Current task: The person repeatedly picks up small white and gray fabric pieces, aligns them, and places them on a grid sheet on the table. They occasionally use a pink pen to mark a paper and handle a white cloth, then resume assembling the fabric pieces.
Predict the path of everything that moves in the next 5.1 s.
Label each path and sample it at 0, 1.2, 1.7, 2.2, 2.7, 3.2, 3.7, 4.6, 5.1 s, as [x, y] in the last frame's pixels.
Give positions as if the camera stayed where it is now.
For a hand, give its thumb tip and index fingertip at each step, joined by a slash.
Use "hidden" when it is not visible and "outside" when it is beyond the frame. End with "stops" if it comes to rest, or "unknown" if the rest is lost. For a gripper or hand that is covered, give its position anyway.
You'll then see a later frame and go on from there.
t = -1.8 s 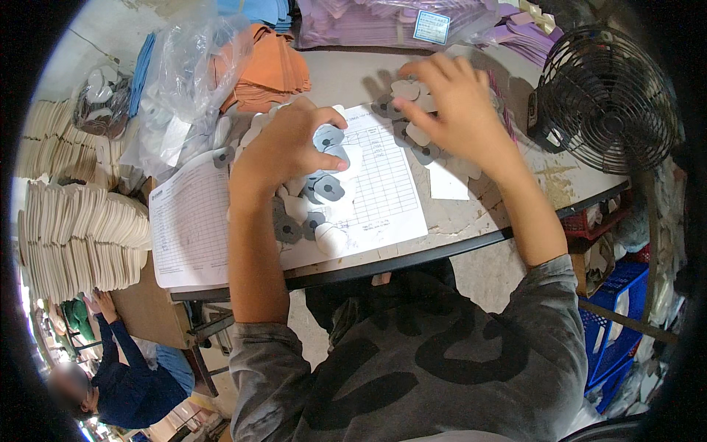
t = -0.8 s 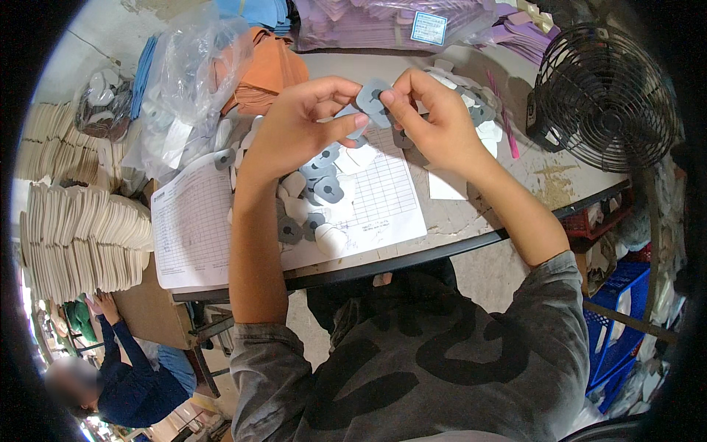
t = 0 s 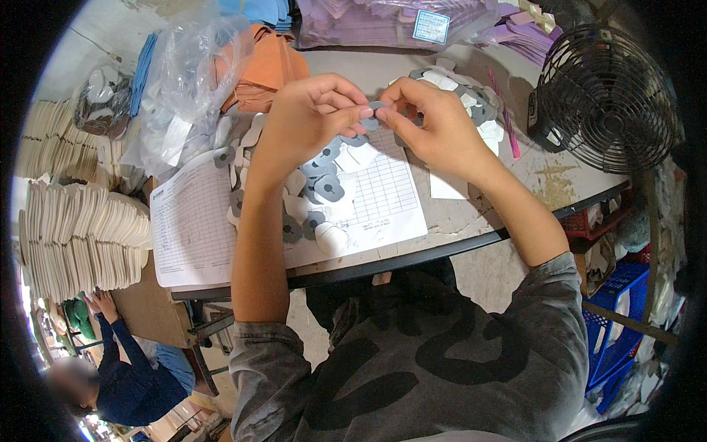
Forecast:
small stack of gray fabric pieces: hidden hidden hidden [332, 140] [332, 140] [335, 118] [362, 113] [323, 92] hidden
gray and white fabric piece: hidden [352, 166] [352, 166] [352, 166] [352, 166] [352, 166] [352, 166] [352, 166] [372, 146]
left hand: [369, 115]/[364, 104] [363, 120]/[362, 103] [334, 121]/[329, 106] [339, 105]/[331, 102] [340, 139]/[337, 121] [341, 110]/[333, 97] [364, 107]/[357, 95] [329, 99]/[327, 78] [343, 136]/[348, 115]
right hand: [379, 118]/[386, 110] [388, 113]/[392, 104] [389, 125]/[387, 96] [376, 138]/[382, 127] [418, 91]/[415, 76] [390, 112]/[389, 94] [377, 124]/[379, 107] [426, 75]/[430, 53] [384, 148]/[373, 133]

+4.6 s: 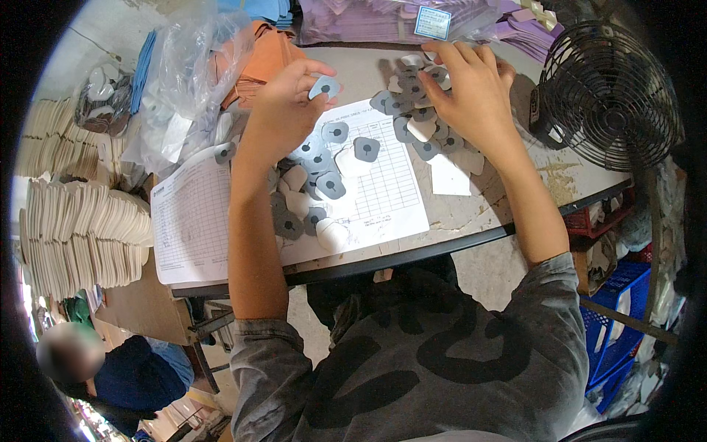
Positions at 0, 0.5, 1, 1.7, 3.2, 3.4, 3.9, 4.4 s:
gray and white fabric piece: [366, 148] [373, 141] [384, 138] hidden hidden hidden hidden hidden
gray fabric piece with dark dot: [336, 131] [336, 129] [336, 127] [336, 125] [365, 87] [377, 96] hidden hidden
left hand: [330, 95]/[328, 74] [344, 132]/[349, 111] [334, 136]/[335, 118] [337, 127]/[337, 113] [356, 90]/[350, 84] [367, 99]/[364, 89] [358, 157]/[351, 126] [357, 165]/[348, 143]
right hand: [427, 71]/[431, 48] [385, 144]/[374, 129] [399, 140]/[389, 128] [367, 173]/[351, 154] [406, 91]/[402, 56] [388, 105]/[385, 83] [419, 80]/[418, 62] [392, 117]/[387, 103]

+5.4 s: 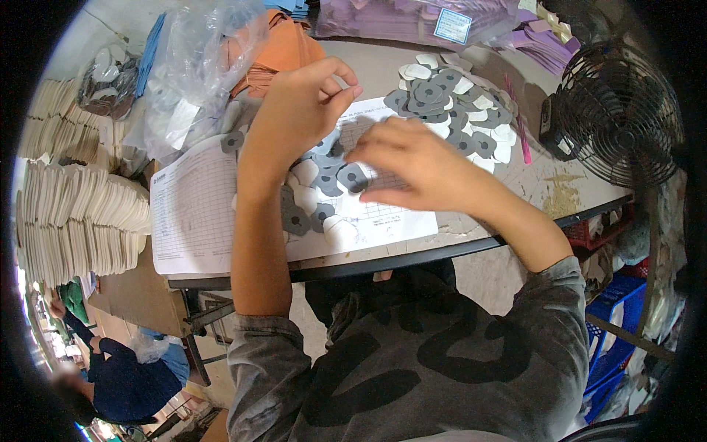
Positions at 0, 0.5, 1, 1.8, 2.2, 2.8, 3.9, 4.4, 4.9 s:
gray fabric piece with dark dot: [352, 177] [378, 131] hidden hidden hidden hidden hidden hidden hidden
small stack of white fabric pieces: hidden hidden hidden [347, 142] [347, 128] [342, 126] [383, 110] [389, 106] [384, 97]
left hand: [350, 93]/[348, 83] [355, 99]/[351, 92] [341, 102]/[340, 96] [362, 119]/[361, 108] [351, 124]/[357, 109] [349, 120]/[355, 111] [380, 111]/[386, 88] [377, 107]/[380, 89] [374, 97]/[380, 77]
right hand: [368, 194]/[361, 163] [396, 127]/[395, 119] [395, 148]/[389, 114] [370, 152]/[375, 144] [393, 120]/[396, 116] [435, 89]/[425, 77] [396, 123]/[400, 119] [401, 113]/[414, 111] [428, 84]/[430, 68]

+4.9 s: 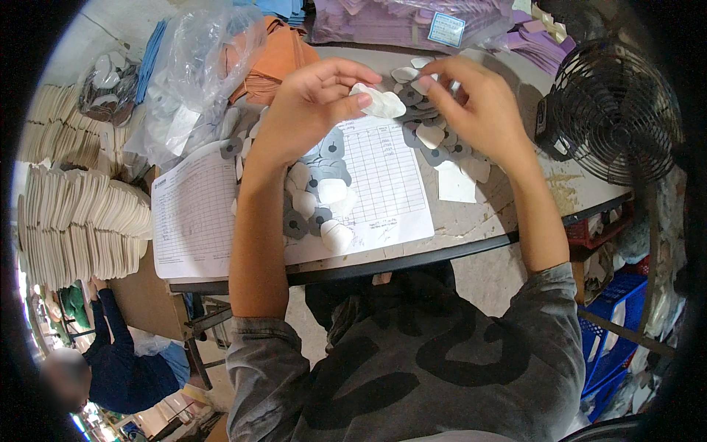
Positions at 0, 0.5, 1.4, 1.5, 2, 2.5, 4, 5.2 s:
small stack of white fabric pieces: [379, 102] [411, 83] [395, 98] [394, 101] hidden hidden hidden hidden
small stack of gray fabric pieces: [330, 146] [330, 146] [330, 146] [333, 136] [375, 122] [360, 118] [370, 115] hidden
left hand: [368, 102]/[374, 83] [357, 88]/[355, 77] [332, 147]/[330, 122] [334, 143]/[334, 121] [376, 135]/[368, 121] [362, 123]/[364, 110] [369, 121]/[368, 110] [327, 139]/[324, 116]
right hand: [422, 88]/[424, 72] [420, 89]/[426, 89] [403, 106]/[411, 98] [403, 113]/[409, 102] [398, 120]/[400, 112] [429, 75]/[436, 72] [399, 118]/[404, 97] [438, 81]/[447, 76]

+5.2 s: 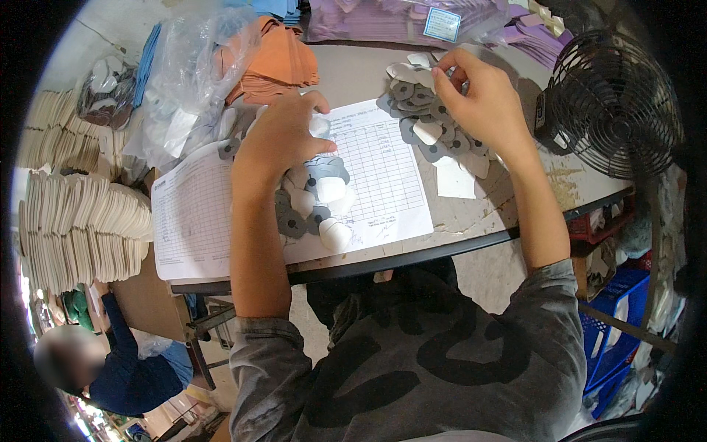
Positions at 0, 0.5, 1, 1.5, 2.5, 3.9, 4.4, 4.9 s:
white fabric piece: [320, 126] [355, 101] [398, 99] [430, 87] hidden hidden hidden hidden
small stack of white fabric pieces: hidden hidden hidden hidden [350, 112] [345, 100] [376, 100] [387, 100]
left hand: [325, 137]/[321, 115] [353, 101]/[354, 89] [370, 102]/[372, 77] [316, 148]/[317, 120] [359, 117]/[362, 100] [355, 98]/[355, 77] [390, 98]/[385, 79] [397, 97]/[392, 85]
right hand: [435, 76]/[443, 72] [394, 110]/[397, 90] [394, 109]/[398, 102] [426, 93]/[432, 77] [398, 105]/[393, 97] [433, 75]/[446, 68] [398, 103]/[409, 97] [409, 95]/[416, 89]

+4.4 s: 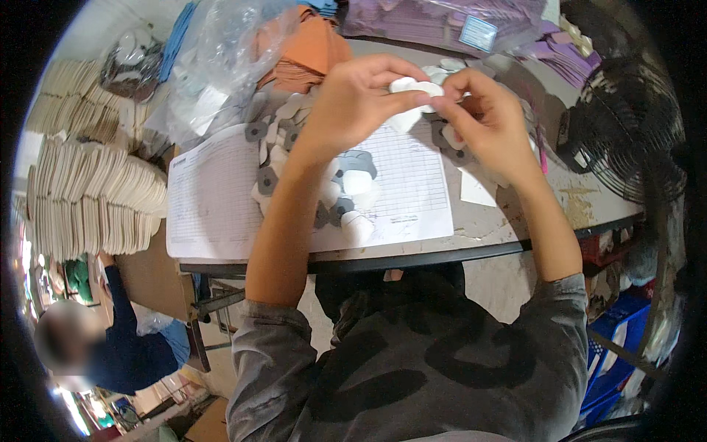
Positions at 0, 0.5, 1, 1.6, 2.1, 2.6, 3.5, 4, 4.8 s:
small stack of white fabric pieces: [411, 99] [421, 101] [403, 96] [397, 78] [429, 90] [416, 87] [358, 79] hidden hidden
left hand: [426, 100]/[421, 80] [432, 99]/[427, 86] [420, 87]/[419, 78] [407, 66]/[404, 60] [429, 73]/[438, 65] [415, 81]/[423, 66] [354, 82]/[357, 66] [358, 118]/[356, 104] [439, 91]/[443, 76]
right hand: [432, 105]/[443, 100] [443, 98]/[449, 94] [476, 74]/[471, 69] [478, 76]/[480, 61] [424, 102]/[443, 87] [421, 103]/[432, 83] [468, 81]/[468, 71] [465, 86]/[468, 77] [457, 96]/[452, 79]

